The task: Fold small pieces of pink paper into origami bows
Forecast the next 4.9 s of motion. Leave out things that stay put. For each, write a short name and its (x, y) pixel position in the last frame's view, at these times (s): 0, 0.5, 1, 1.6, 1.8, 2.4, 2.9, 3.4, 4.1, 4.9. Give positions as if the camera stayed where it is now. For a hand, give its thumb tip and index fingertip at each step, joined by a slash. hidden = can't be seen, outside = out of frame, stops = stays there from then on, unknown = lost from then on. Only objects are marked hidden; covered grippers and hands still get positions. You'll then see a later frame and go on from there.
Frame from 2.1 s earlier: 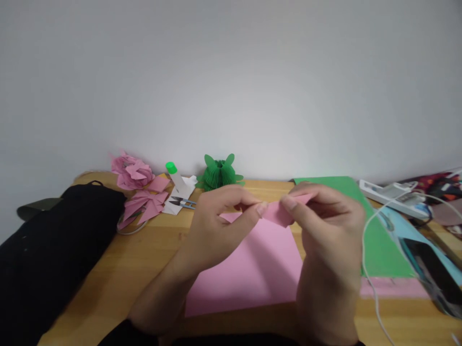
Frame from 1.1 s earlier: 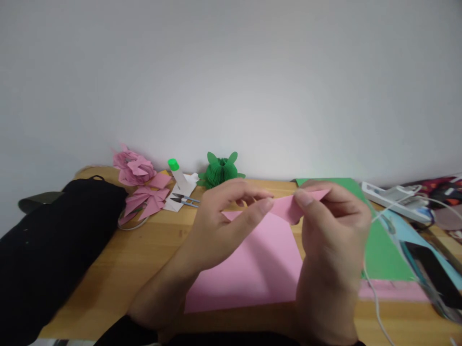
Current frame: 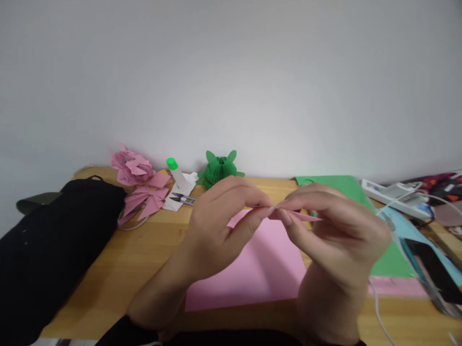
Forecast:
small folded pink paper: (280, 212) (282, 212) (280, 212) (254, 186) (265, 198) (274, 207) (267, 200) (280, 211) (278, 206) (287, 200)
left hand: (268, 205)/(275, 214) (268, 205)/(278, 215) (263, 205)/(276, 213) (238, 183)/(253, 193) (248, 190)/(261, 200) (263, 204)/(268, 211) (247, 197)/(259, 202) (266, 205)/(274, 212) (261, 202)/(270, 210) (247, 189)/(256, 200)
right hand: (277, 211)/(284, 218) (280, 209)/(284, 216) (285, 207)/(288, 216) (334, 191)/(342, 198) (305, 204)/(318, 185) (282, 204)/(282, 212) (320, 193)/(323, 199) (290, 207)/(290, 213) (289, 207)/(291, 214) (296, 200)/(298, 208)

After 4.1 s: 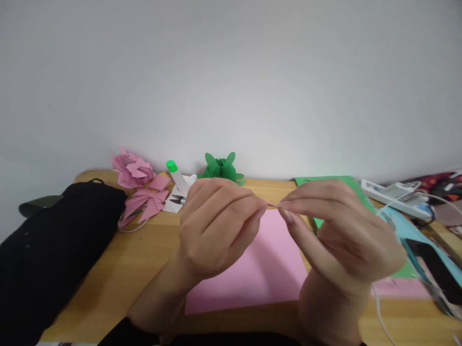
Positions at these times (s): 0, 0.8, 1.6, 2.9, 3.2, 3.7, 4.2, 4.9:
small folded pink paper: (273, 206) (282, 200) (267, 191) (268, 209) (271, 215) (270, 210) (251, 204) (255, 189)
left hand: (257, 202)/(265, 209) (243, 189)/(251, 200) (256, 198)/(255, 218) (258, 199)/(263, 188) (258, 205)/(267, 196) (247, 196)/(262, 188) (247, 200)/(257, 196) (247, 190)/(245, 209)
right hand: (284, 206)/(285, 213) (291, 200)/(292, 207) (280, 186)/(284, 188) (275, 196)/(278, 195) (275, 200)/(278, 201) (276, 196)/(277, 198) (266, 203)/(266, 203) (260, 197)/(261, 215)

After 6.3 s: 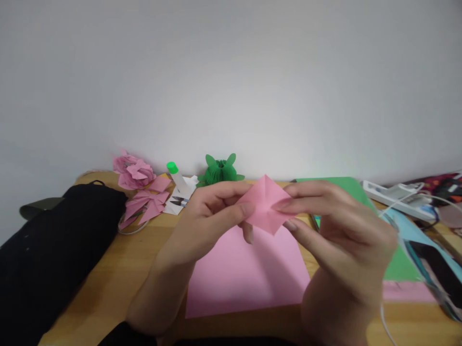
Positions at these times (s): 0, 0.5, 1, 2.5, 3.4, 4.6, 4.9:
left hand: (258, 203)/(276, 197) (275, 207)/(276, 209) (273, 205)/(279, 213) (272, 214)/(275, 228) (271, 214)/(277, 229) (277, 202)/(276, 207) (265, 202)/(266, 208)
right hand: (280, 212)/(281, 212) (272, 215)/(274, 216) (274, 210)/(278, 216) (271, 205)/(275, 212) (271, 205)/(275, 212) (284, 194)/(286, 198) (276, 199)/(276, 206)

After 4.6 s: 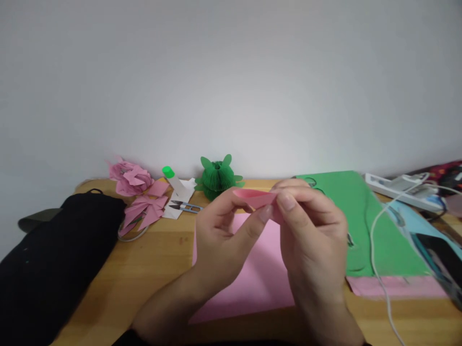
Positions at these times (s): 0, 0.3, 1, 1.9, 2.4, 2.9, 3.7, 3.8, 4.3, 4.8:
small folded pink paper: (260, 199) (259, 201) (257, 196) (260, 196) (255, 199) (262, 195) (268, 191) (268, 190) (277, 187) (257, 202)
left hand: (270, 205)/(269, 210) (259, 204)/(260, 212) (251, 196)/(255, 203) (268, 205)/(272, 211) (262, 205)/(273, 210) (262, 205)/(272, 223) (264, 208)/(253, 236) (265, 207)/(250, 240) (266, 218)/(248, 241) (258, 204)/(256, 205)
right hand: (277, 196)/(278, 201) (270, 201)/(269, 210) (269, 199)/(268, 206) (273, 205)/(275, 207) (268, 207)/(270, 214) (274, 200)/(274, 208) (278, 195)/(282, 204) (279, 195)/(283, 203) (289, 190)/(291, 200) (270, 201)/(272, 211)

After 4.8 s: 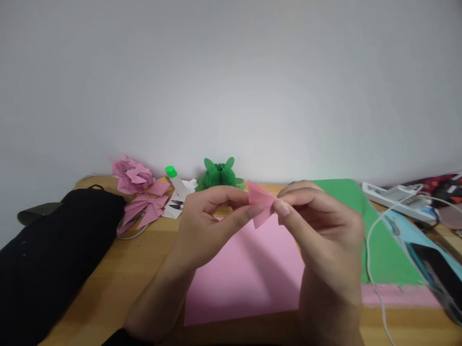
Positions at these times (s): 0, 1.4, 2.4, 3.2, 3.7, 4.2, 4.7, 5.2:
small folded pink paper: (261, 203) (256, 210) (255, 216) (257, 215) (257, 218) (254, 215) (252, 210) (253, 211)
left hand: (261, 205)/(260, 206) (264, 208)/(268, 211) (248, 197)/(242, 200) (234, 189)/(239, 192) (241, 190)/(242, 195) (236, 186)/(240, 193) (228, 182)/(236, 190) (244, 197)/(244, 196)
right hand: (273, 203)/(276, 212) (267, 214)/(272, 220) (268, 214)/(274, 223) (272, 210)/(278, 225) (270, 213)/(276, 226) (269, 212)/(274, 227) (267, 211)/(271, 222) (269, 210)/(272, 223)

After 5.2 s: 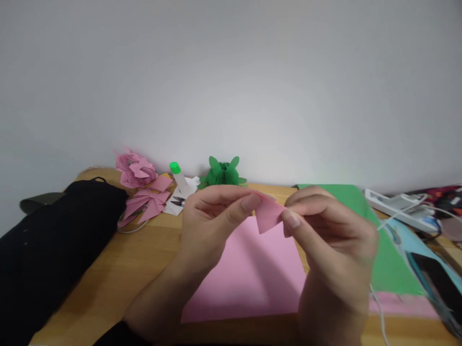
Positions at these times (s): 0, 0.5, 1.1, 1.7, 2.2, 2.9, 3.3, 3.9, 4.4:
small folded pink paper: (267, 212) (265, 210) (263, 209) (278, 227) (285, 225) (330, 203) (287, 211) (278, 213) (278, 215)
left hand: (260, 198)/(260, 197) (256, 190)/(256, 192) (260, 191)/(258, 194) (274, 213)/(282, 228) (280, 216)/(285, 232) (259, 213)/(262, 224) (275, 208)/(279, 215) (270, 205)/(275, 216) (269, 208)/(274, 218)
right hand: (281, 212)/(285, 226) (278, 215)/(283, 224) (277, 216)/(280, 224) (275, 212)/(279, 214) (285, 204)/(289, 211) (346, 179)/(349, 187) (305, 190)/(305, 197) (281, 210)/(282, 213) (279, 213)/(284, 216)

